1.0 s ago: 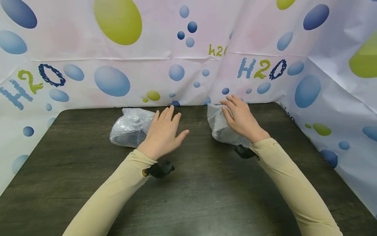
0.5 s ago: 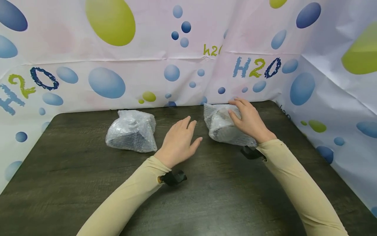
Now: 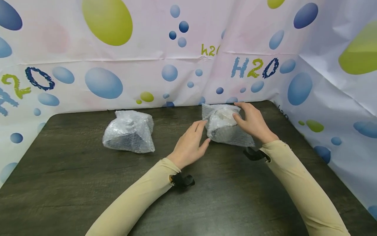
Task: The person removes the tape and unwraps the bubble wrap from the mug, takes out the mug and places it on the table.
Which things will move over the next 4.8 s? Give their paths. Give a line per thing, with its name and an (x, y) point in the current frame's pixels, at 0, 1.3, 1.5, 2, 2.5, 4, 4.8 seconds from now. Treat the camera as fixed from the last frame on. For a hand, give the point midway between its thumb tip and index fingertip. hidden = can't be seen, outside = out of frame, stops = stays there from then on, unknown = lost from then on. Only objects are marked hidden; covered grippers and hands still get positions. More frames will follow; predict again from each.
white mug with black rim and handle: (222, 127) (226, 131) (226, 135) (226, 142) stops
bubble wrap sheet: (226, 126) (228, 132) (228, 136) (228, 144) stops
left hand: (208, 130) (215, 135) (214, 138) (216, 142) (225, 134) (223, 143) (223, 142)
right hand: (234, 109) (235, 121) (236, 125) (239, 134) (239, 133) (235, 139) (233, 137)

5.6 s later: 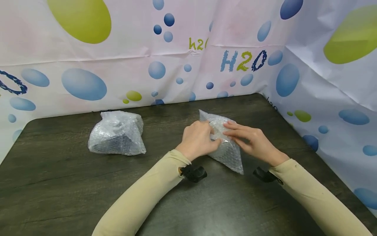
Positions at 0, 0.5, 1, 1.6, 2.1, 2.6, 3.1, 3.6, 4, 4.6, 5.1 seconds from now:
left hand: (218, 137) (217, 137) (217, 138) (217, 137) (217, 138) (217, 138) (218, 138) (218, 137) (218, 138) (215, 136) (210, 132)

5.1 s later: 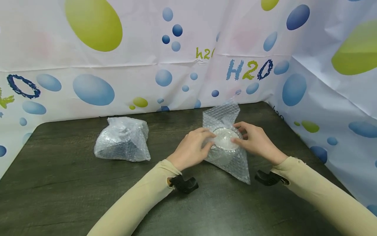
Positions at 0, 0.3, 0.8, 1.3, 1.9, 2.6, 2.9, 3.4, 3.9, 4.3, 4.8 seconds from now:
white mug with black rim and handle: (224, 146) (225, 145) (225, 146) (225, 145) (229, 144) (229, 144) (229, 144) (232, 141) (237, 138) stops
left hand: (215, 140) (208, 135) (196, 130) (186, 131) (188, 129) (191, 134) (198, 143) (194, 160) (210, 167) (224, 172) (237, 178)
right hand: (233, 133) (234, 132) (236, 132) (238, 132) (243, 130) (251, 127) (254, 127) (258, 127) (257, 118) (252, 112) (254, 109)

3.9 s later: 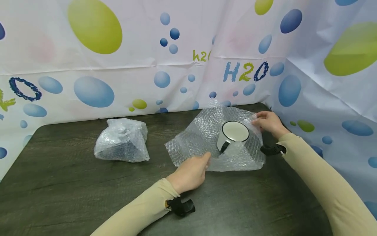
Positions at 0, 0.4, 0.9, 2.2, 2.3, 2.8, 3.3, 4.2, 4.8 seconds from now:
white mug with black rim and handle: (233, 138) (235, 136) (235, 136) (236, 136) (236, 136) (236, 136) (236, 136) (243, 133) (240, 127)
bubble wrap sheet: (217, 140) (220, 142) (224, 146) (231, 157) stops
left hand: (207, 166) (221, 171) (233, 177) (203, 164) (197, 161) (179, 150) (157, 143) (142, 139) (133, 139)
right hand: (254, 119) (249, 113) (251, 110) (250, 133) (250, 135) (243, 142) (246, 138) (256, 135) (254, 130)

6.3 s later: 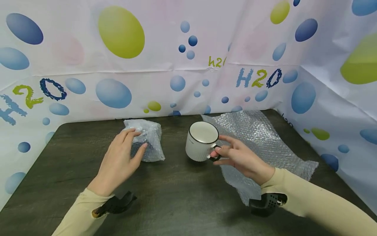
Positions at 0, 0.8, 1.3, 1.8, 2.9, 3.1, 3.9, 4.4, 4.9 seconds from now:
bubble wrap sheet: (143, 140) (143, 140) (143, 140) (143, 140) (143, 140) (143, 140) (125, 147) (123, 147) (123, 151)
left hand: (143, 139) (141, 140) (129, 139) (124, 145) (112, 145) (110, 144) (111, 143) (111, 146) (109, 151)
right hand: (218, 142) (217, 149) (217, 147) (217, 146) (221, 135) (215, 129) (157, 141) (144, 146) (143, 147)

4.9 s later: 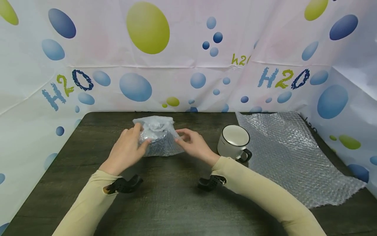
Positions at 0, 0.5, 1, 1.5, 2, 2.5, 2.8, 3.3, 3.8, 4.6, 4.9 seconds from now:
bubble wrap sheet: (157, 137) (158, 149) (159, 149) (158, 150) (157, 148) (157, 147) (158, 146) (157, 142) (161, 142) (166, 142) (166, 142)
dark blue mug: (156, 140) (156, 153) (158, 153) (157, 153) (156, 152) (156, 151) (157, 149) (156, 148) (158, 147) (159, 144) (159, 143)
left hand: (146, 136) (147, 143) (160, 132) (169, 133) (168, 125) (166, 121) (162, 120) (147, 113) (148, 134) (152, 150) (147, 153)
right hand: (174, 136) (173, 145) (169, 142) (164, 143) (164, 143) (165, 143) (166, 143) (166, 142) (175, 137) (185, 134) (182, 137)

